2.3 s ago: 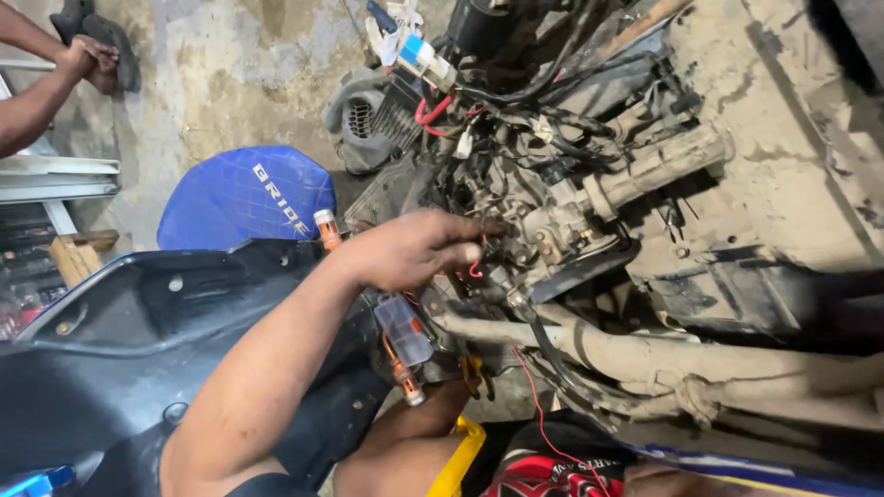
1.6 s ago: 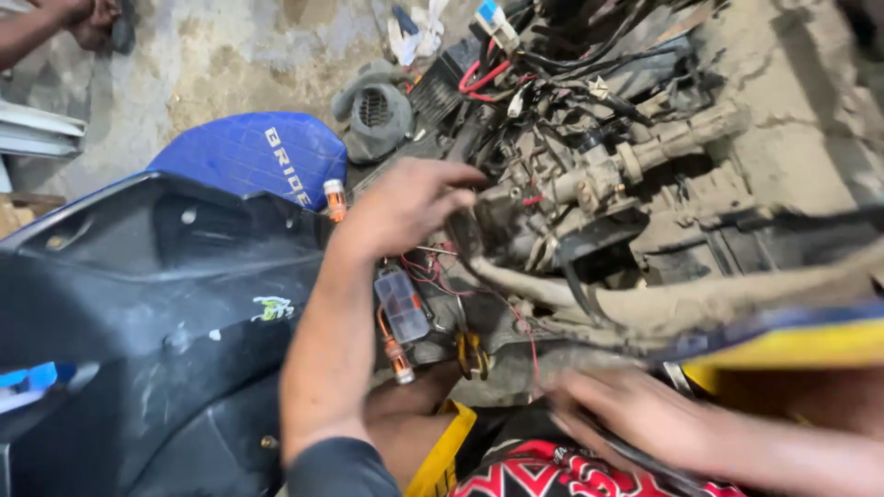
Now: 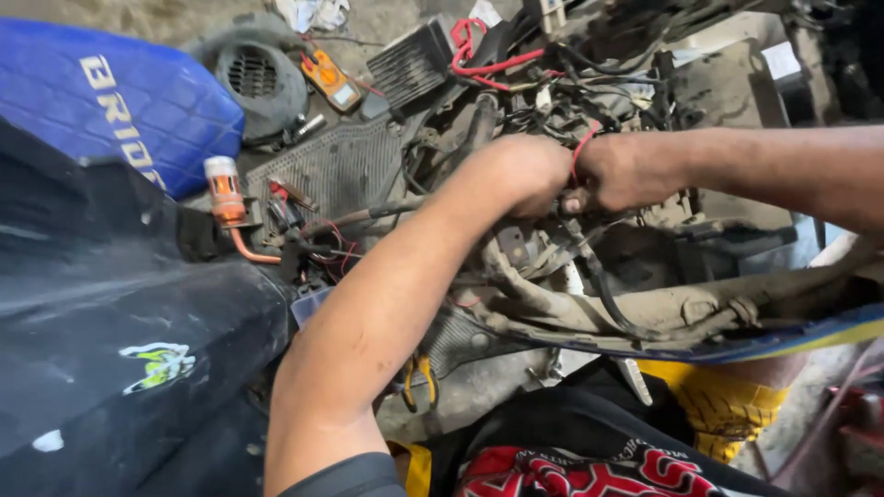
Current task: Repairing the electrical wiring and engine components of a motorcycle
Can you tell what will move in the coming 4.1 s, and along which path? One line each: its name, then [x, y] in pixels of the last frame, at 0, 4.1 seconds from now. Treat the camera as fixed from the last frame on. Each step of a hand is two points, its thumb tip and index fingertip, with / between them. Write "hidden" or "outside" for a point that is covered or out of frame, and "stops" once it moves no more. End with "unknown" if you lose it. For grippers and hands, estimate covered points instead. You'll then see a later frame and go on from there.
short red wire: [581, 149] [561, 157]
left hand: [545, 207]/[549, 194] [544, 220]/[532, 204]
right hand: [555, 205]/[587, 201] [814, 276]/[807, 201]

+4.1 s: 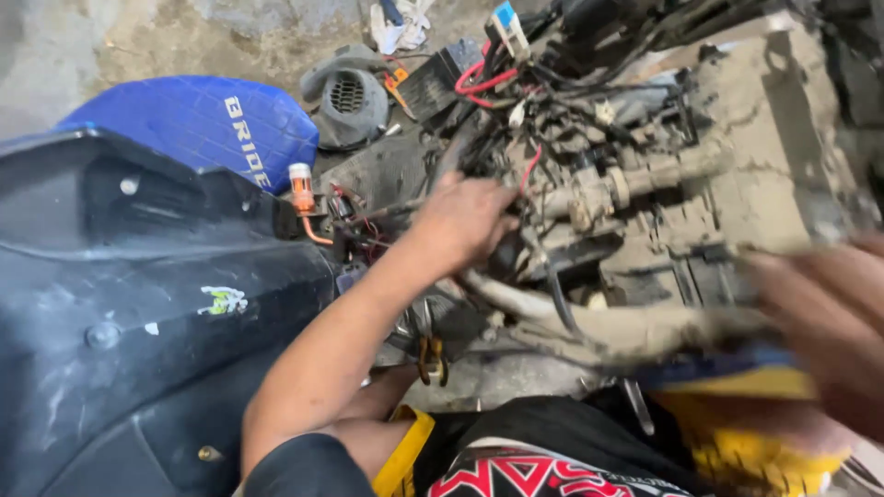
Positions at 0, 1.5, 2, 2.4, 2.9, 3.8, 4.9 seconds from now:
short red wire: [530, 168] [509, 180] stops
thin black wire: hidden hidden [542, 105] [497, 137] [504, 125] [510, 180] hidden
left hand: [515, 227]/[507, 212] [488, 226]/[488, 219] [505, 183]/[505, 160] [473, 156]/[457, 162] [493, 170]/[493, 125] [494, 191]/[498, 170] [492, 158]/[493, 160]
right hand: [712, 311]/[712, 229] [533, 238]/[589, 210] [604, 148]/[606, 149] [562, 168]/[558, 157] [520, 140]/[528, 133] [542, 168]/[561, 173] unknown

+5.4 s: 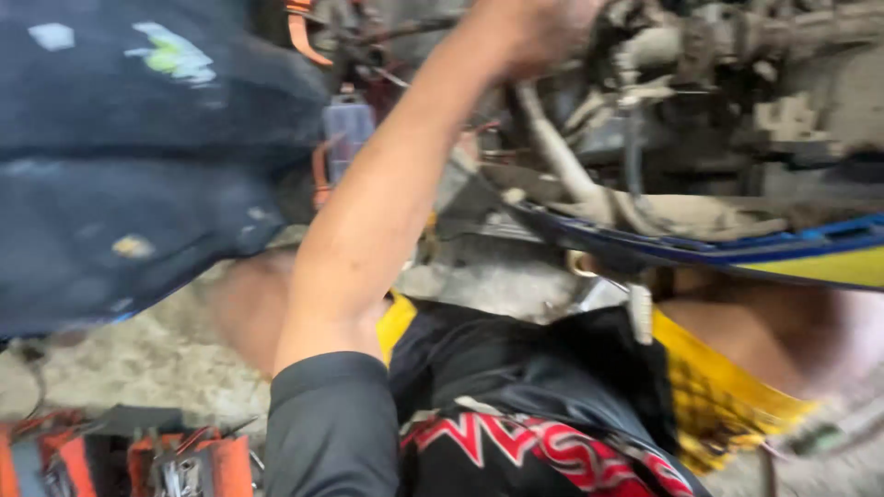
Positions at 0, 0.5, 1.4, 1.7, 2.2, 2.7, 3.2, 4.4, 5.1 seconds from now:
red-handled wire stripper: hidden [439, 142] [442, 303] outside hidden outside outside outside outside
left hand: [544, 66]/[567, 22] [381, 109]/[380, 101] [444, 235]/[453, 188] [549, 334]/[543, 334] [732, 480]/[759, 378] [690, 422]/[664, 391] [645, 3]/outside [656, 20]/[656, 20] [666, 23]/[653, 15]

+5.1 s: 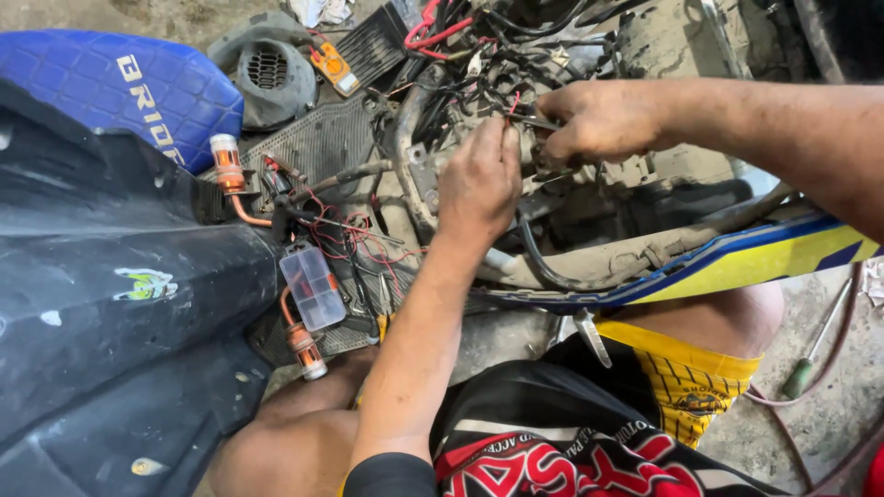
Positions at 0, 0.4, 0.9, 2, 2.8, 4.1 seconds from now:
yellow-handled needle-nose pliers: [384, 316] [384, 316] [384, 316] [370, 374] [515, 222] [510, 203]
red-handled wire stripper: [539, 123] [538, 133] hidden [533, 126] [534, 131] [527, 143]
left hand: [520, 134]/[509, 125] [510, 129]/[504, 143] [499, 181]/[457, 125] [386, 371]/[384, 355] [525, 237]/[543, 237] [532, 223]/[509, 201]
right hand: [555, 158]/[559, 148] [549, 168]/[557, 157] [551, 166]/[559, 139] [544, 165]/[555, 138] [544, 164]/[552, 149] [546, 178]/[538, 147]

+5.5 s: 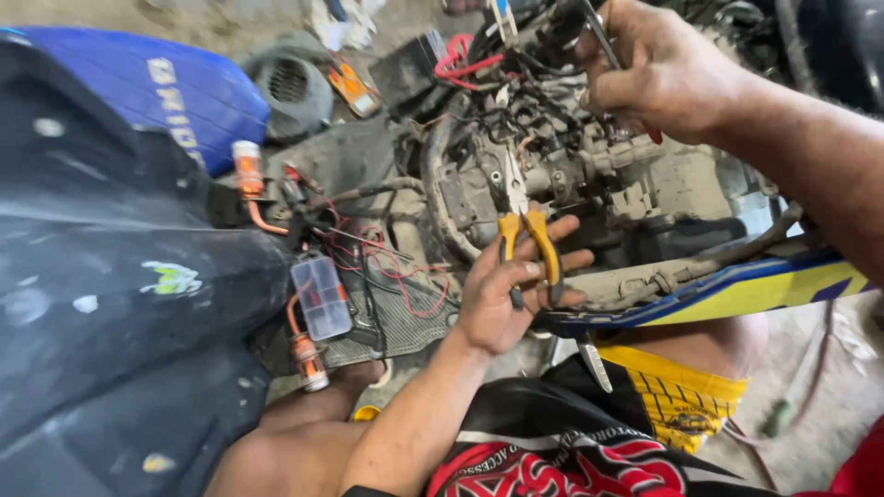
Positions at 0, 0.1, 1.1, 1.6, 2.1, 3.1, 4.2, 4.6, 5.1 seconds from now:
yellow-handled needle-nose pliers: [524, 224] [525, 226] [388, 281] [379, 283] stops
red-handled wire stripper: [608, 48] [618, 43] [408, 293] [419, 325] stops
thin black wire: hidden hidden hidden hidden [491, 129] [480, 151] [489, 140] [490, 145] [487, 150]
left hand: [535, 264]/[542, 204] [536, 268]/[545, 216] [373, 296]/[342, 253] [501, 136]/[509, 121] [488, 128]/[485, 129] [460, 149]/[458, 168] [479, 128]/[477, 136] [483, 134]/[478, 163] [488, 162]/[482, 165]
right hand: [587, 100]/[589, 60] [597, 96]/[594, 56] [416, 343]/[409, 307] [608, 159]/[600, 138] [509, 142]/[501, 145] [507, 145]/[505, 155] [503, 149]/[508, 151] [499, 148]/[501, 150] [501, 153]/[504, 142]

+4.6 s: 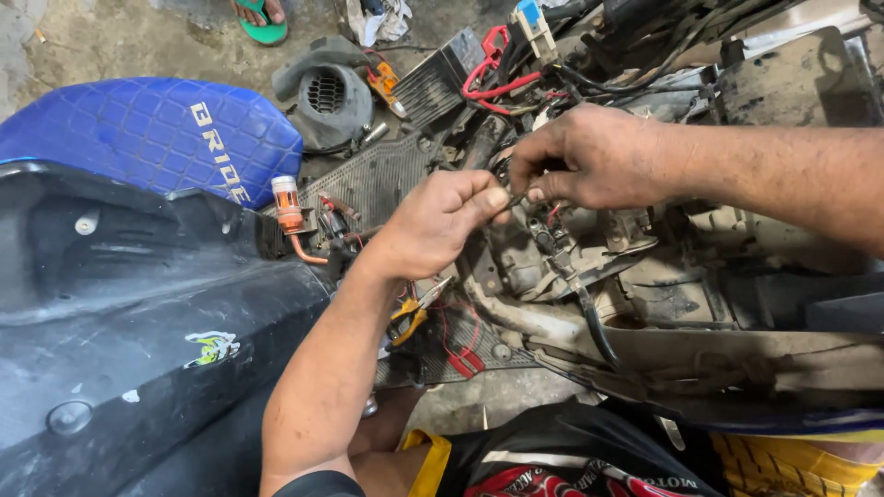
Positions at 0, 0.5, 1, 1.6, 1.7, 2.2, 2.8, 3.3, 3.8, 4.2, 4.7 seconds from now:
thin black wire: [515, 197] [511, 206] [519, 207] [497, 188] [498, 190] [489, 242] [491, 253] [503, 268] hidden hidden hidden
left hand: [505, 190]/[501, 222] [510, 228]/[505, 228] [499, 201]/[512, 212] [455, 225]/[460, 208] [463, 236]/[463, 210] [463, 257]/[470, 231] [481, 267]/[479, 256] [488, 280]/[495, 279] [512, 320]/[512, 326] [522, 350]/[510, 348] [505, 239]/[511, 226]
right hand: [528, 199]/[531, 199] [531, 203]/[534, 190] [538, 221]/[549, 221] [550, 187]/[546, 183] [549, 185]/[545, 182] [514, 243]/[502, 234] [509, 250]/[530, 242] [506, 263]/[515, 257] [569, 448]/[542, 412] [508, 281]/[486, 286] [481, 325]/[472, 313]

